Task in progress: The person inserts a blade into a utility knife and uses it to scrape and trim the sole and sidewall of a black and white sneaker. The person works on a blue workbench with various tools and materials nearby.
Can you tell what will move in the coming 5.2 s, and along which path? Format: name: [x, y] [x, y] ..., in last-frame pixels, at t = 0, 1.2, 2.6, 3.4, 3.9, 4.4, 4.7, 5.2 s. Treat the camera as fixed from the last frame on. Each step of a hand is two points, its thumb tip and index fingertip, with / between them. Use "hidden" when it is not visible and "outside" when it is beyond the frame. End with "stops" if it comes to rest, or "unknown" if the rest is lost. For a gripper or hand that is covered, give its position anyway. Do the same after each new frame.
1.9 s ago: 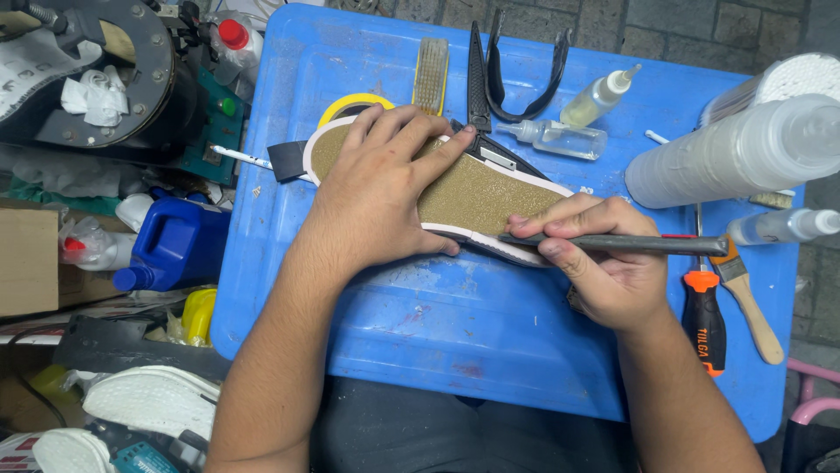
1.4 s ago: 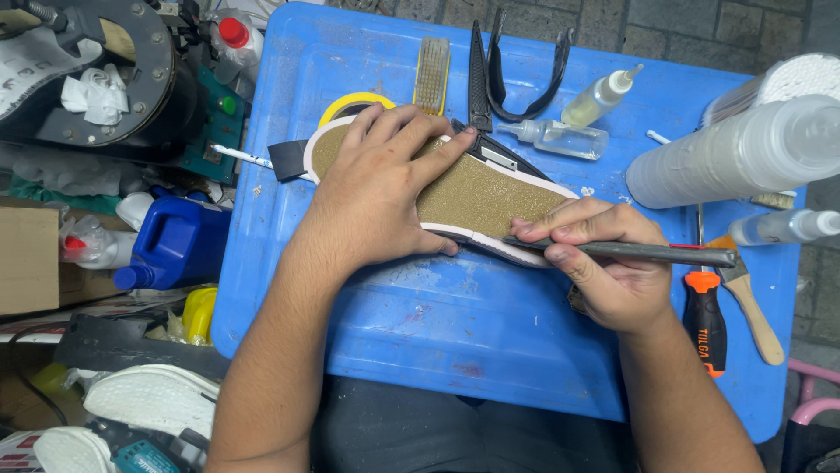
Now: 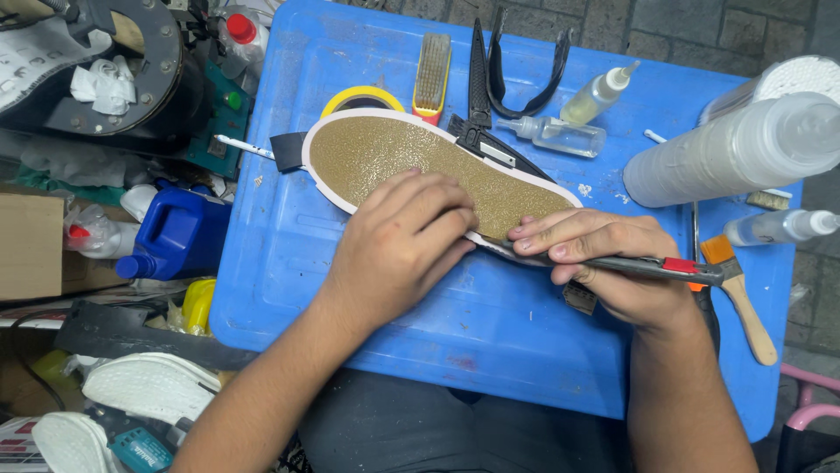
long metal trimming knife: [604, 261] [609, 264] [613, 269] [623, 268] [621, 266] [605, 284] [615, 272] [617, 272]
left hand: [470, 248]/[469, 218] [466, 255]/[476, 237] [477, 245]/[467, 216] [478, 244]/[467, 215] [462, 259]/[443, 277] [479, 245]/[487, 262] stops
right hand: [555, 279]/[553, 257] [561, 284]/[560, 263] [552, 262]/[561, 249] [559, 260]/[568, 252] [568, 284]/[572, 264] [544, 282]/[548, 259] [548, 268]/[550, 256] [543, 260]/[553, 249]

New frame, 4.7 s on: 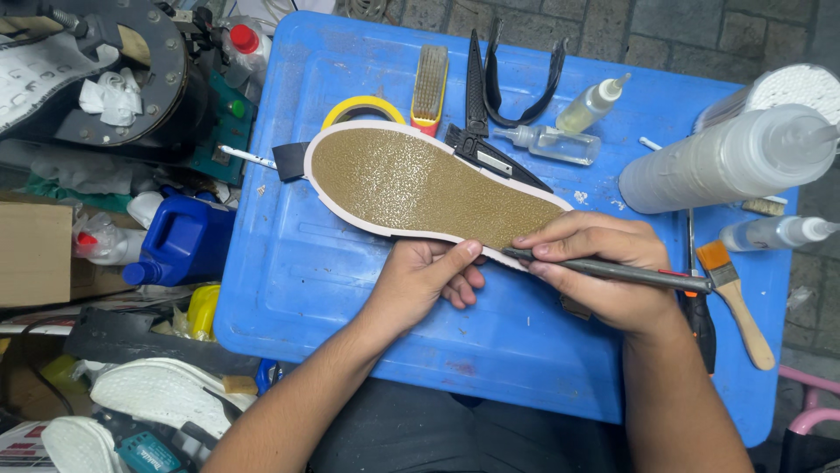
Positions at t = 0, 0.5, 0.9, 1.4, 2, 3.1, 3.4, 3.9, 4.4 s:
sneaker with tan sole and white rim: [442, 193] [442, 190] [443, 189] [443, 189] [442, 190] [454, 179] stops
long metal trimming knife: [605, 269] [606, 270] [589, 273] [585, 272] [582, 277] [611, 264] [614, 269] stops
left hand: [472, 246]/[481, 262] [469, 245]/[479, 262] [469, 246]/[480, 260] [470, 247]/[483, 260] [471, 248]/[484, 261] [475, 241]/[481, 172] stops
right hand: [540, 266]/[542, 255] [535, 259]/[545, 247] [520, 263]/[531, 252] [516, 260]/[530, 249] [509, 265]/[523, 259] [532, 250]/[547, 246] [533, 251]/[556, 253] [538, 256]/[567, 261] [541, 259]/[571, 265]

